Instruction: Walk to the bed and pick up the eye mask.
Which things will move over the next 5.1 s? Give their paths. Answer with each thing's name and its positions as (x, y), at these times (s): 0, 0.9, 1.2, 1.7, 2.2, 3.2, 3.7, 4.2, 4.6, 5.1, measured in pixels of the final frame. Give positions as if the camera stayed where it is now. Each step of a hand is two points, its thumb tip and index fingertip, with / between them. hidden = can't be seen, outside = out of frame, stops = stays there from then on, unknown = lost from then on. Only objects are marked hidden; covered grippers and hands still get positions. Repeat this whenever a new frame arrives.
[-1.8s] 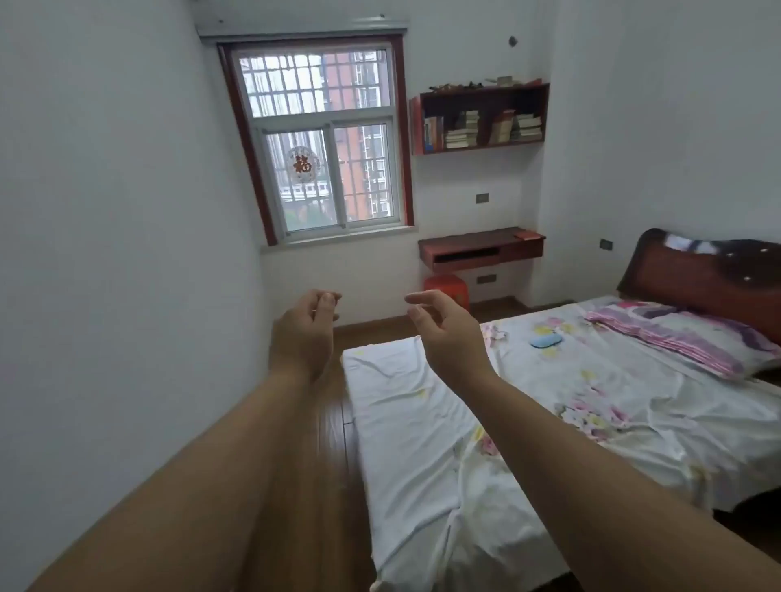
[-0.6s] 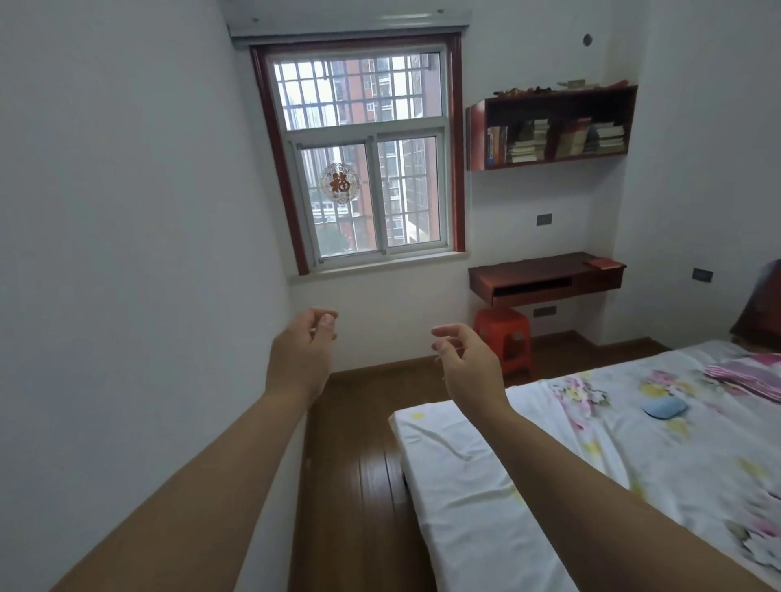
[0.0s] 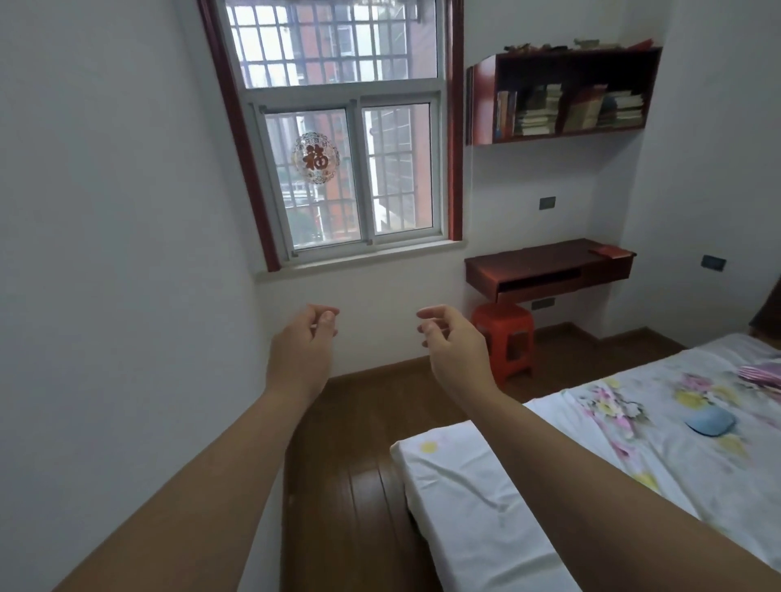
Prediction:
left hand: (324, 314)/(339, 314) (355, 223)/(363, 225) (362, 220)/(368, 223) (382, 209)/(388, 211) (451, 205)/(456, 207) (649, 218)/(653, 224) (733, 269)/(737, 275) (767, 344)/(777, 351) (733, 398)/(752, 407) (722, 408)/(730, 417)
right hand: (428, 321)/(418, 315) (403, 231)/(400, 229) (402, 227)/(399, 225) (412, 216)/(410, 215) (472, 214)/(470, 211) (648, 231)/(650, 229) (732, 285)/(739, 285) (757, 360)/(778, 371) (721, 414)/(733, 425) (700, 428)/(707, 437)

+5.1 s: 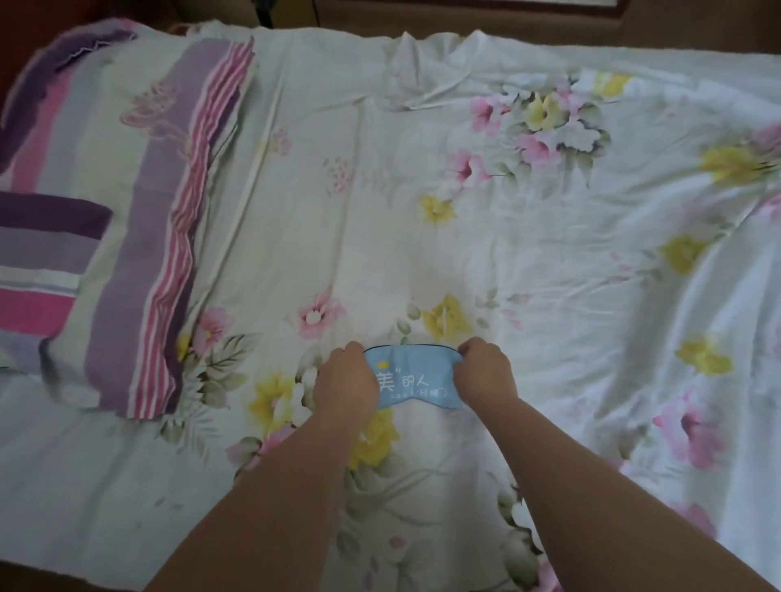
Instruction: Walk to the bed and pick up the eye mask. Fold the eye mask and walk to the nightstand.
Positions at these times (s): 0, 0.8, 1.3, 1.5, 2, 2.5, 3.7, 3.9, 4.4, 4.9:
blue and black eye mask: (412, 375) (418, 243) outside hidden hidden hidden hidden hidden hidden hidden
left hand: (358, 371)/(359, 354) (290, 222)/(296, 204) outside unknown
right hand: (471, 366)/(462, 354) (544, 217)/(524, 209) outside unknown

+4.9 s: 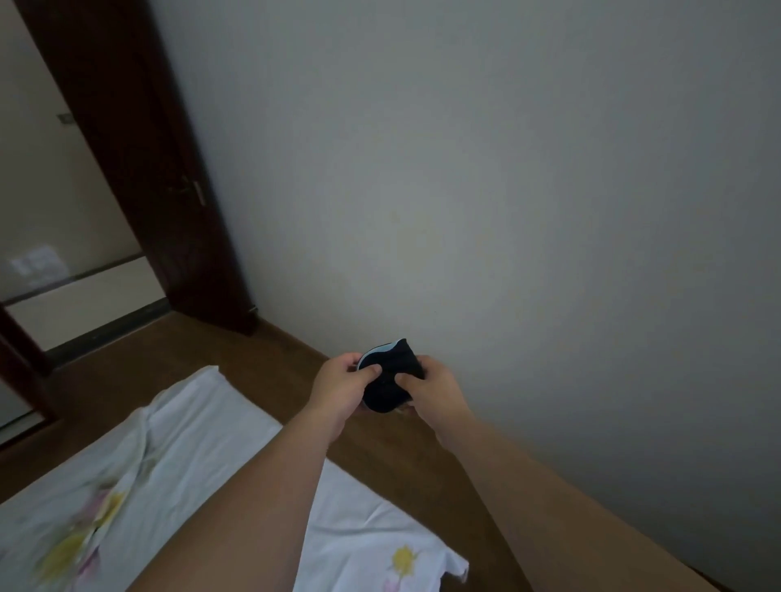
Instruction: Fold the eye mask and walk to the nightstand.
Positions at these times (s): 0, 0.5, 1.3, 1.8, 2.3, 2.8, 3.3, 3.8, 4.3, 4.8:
blue and black eye mask: (389, 375) (402, 294) (388, 258) (309, 229) (240, 214) (199, 207) (123, 212) (46, 219) outside outside
left hand: (376, 364)/(379, 359) (390, 287)/(393, 286) (378, 253)/(378, 252) (300, 224)/(297, 225) (233, 212)/(229, 212) (190, 208)/(189, 208) (114, 212)/(114, 211) (34, 220)/(34, 220) outside outside
right hand: (402, 374)/(398, 363) (413, 292)/(410, 287) (393, 253)/(388, 252) (312, 224)/(307, 222) (245, 207)/(240, 206) (202, 199)/(197, 199) (126, 207)/(120, 206) (48, 215)/(43, 214) outside outside

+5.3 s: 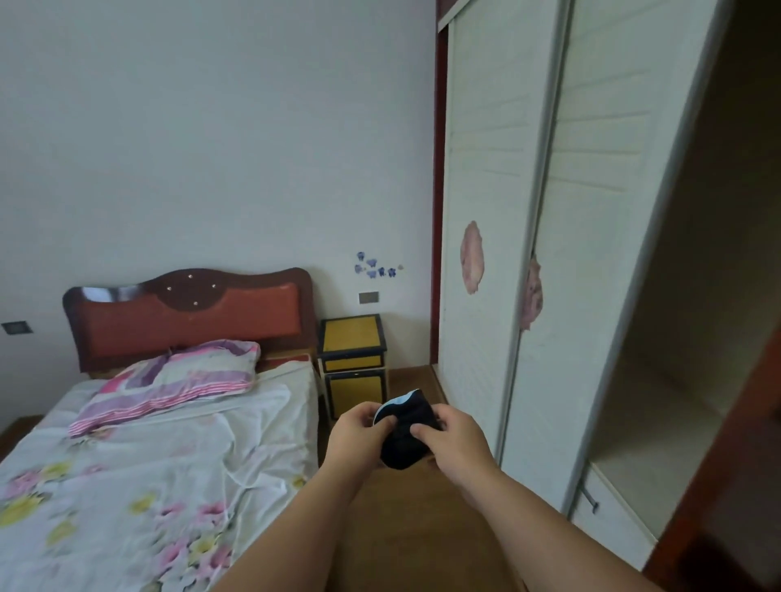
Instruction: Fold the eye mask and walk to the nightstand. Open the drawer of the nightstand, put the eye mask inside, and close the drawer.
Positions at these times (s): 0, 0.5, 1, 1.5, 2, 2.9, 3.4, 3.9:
blue and black eye mask: (405, 428) (400, 346) (371, 309) (348, 285) (356, 276) (357, 318) (361, 333) (361, 338)
left hand: (393, 416)/(394, 412) (389, 342)/(390, 340) (364, 305)/(365, 304) (342, 281)/(343, 283) (350, 275)/(351, 277) (341, 334)/(340, 342) (351, 366)/(352, 367) (353, 370)/(353, 373)
right hand: (410, 422)/(412, 414) (404, 343)/(402, 337) (375, 307)/(374, 303) (352, 281)/(351, 282) (359, 274)/(357, 273) (362, 317)/(361, 316) (365, 333)/(364, 332) (366, 340)/(364, 335)

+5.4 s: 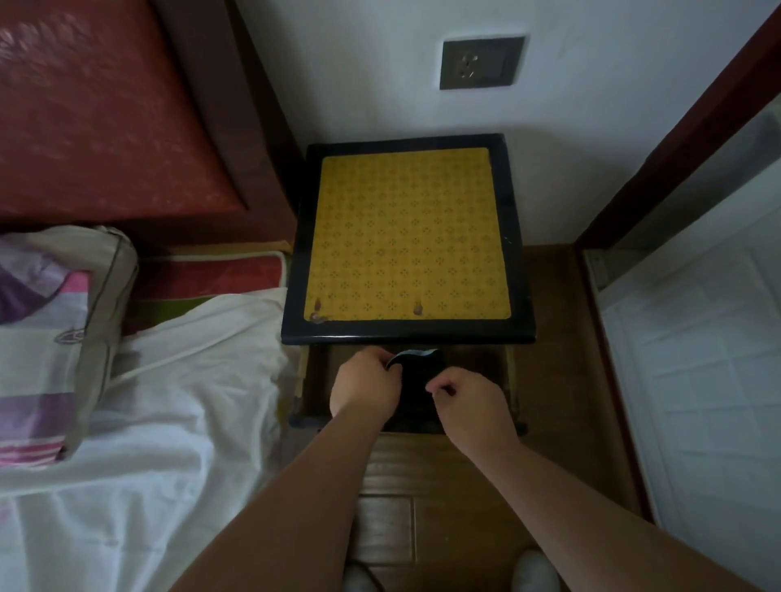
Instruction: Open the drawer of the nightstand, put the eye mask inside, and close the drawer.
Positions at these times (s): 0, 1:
blue and black eye mask: (415, 381) (419, 363)
left hand: (395, 360)/(392, 357) (338, 377)/(324, 364)
right hand: (440, 385)/(426, 383) (455, 407)/(441, 433)

